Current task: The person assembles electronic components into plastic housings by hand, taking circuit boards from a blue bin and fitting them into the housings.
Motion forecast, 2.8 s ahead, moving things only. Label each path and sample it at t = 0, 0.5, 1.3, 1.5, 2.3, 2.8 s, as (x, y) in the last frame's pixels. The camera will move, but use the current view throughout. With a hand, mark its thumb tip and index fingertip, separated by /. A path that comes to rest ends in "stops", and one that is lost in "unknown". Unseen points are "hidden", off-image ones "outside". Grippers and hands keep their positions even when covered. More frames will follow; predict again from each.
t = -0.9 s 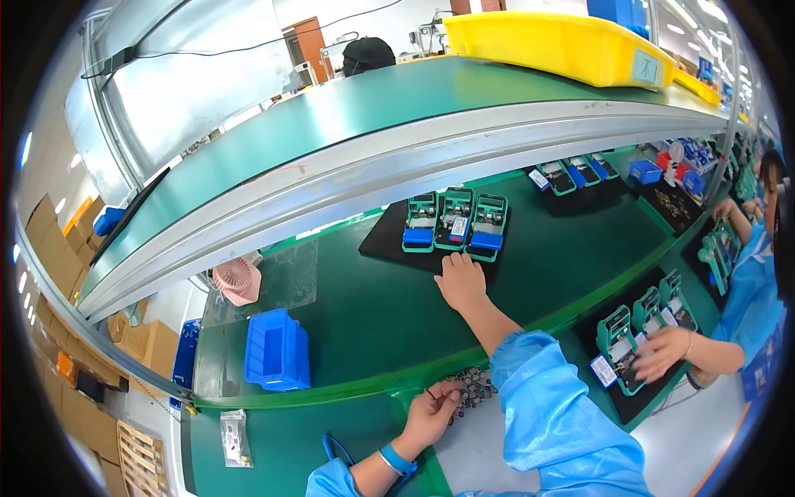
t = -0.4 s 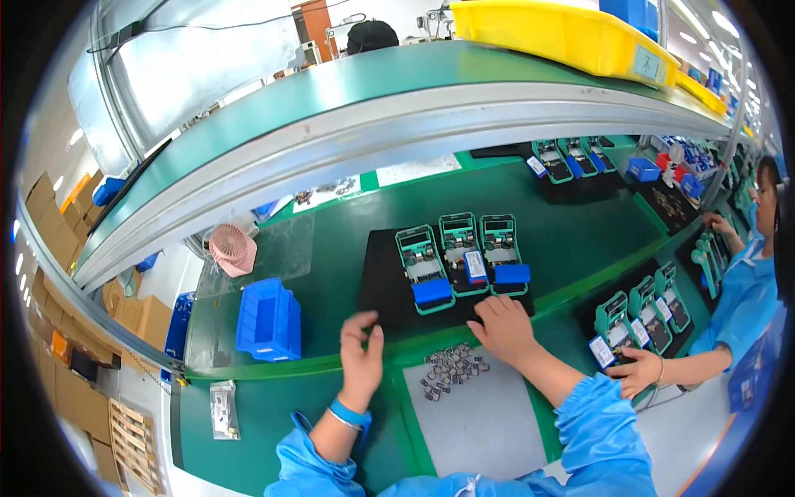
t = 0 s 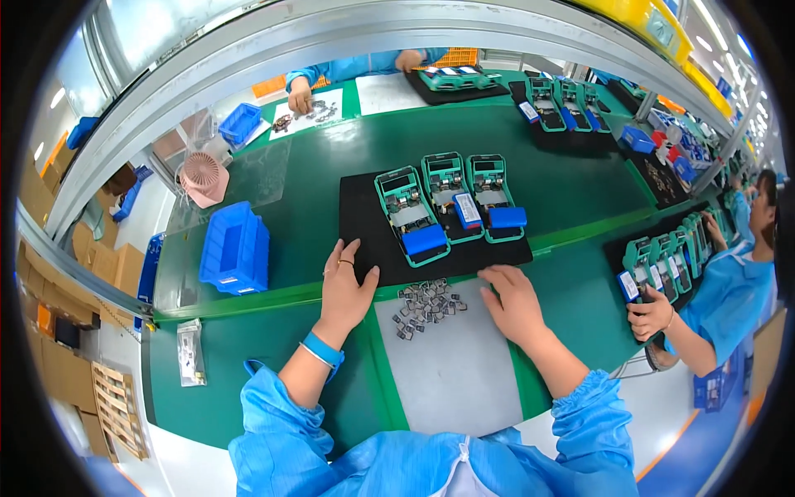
blue battery pack: (424, 240) (412, 239) (395, 239) (375, 236) stops
left hand: (376, 272)/(359, 242) (448, 262)/(446, 225) (380, 224)/(371, 204) (429, 272)/(427, 236) (410, 281)/(414, 256) (413, 281)/(417, 257)
right hand: (483, 293)/(482, 279) (467, 317)/(465, 307) (485, 331)/(482, 327) (486, 330)/(483, 325) (414, 224)/(415, 224) (416, 217)/(413, 214)

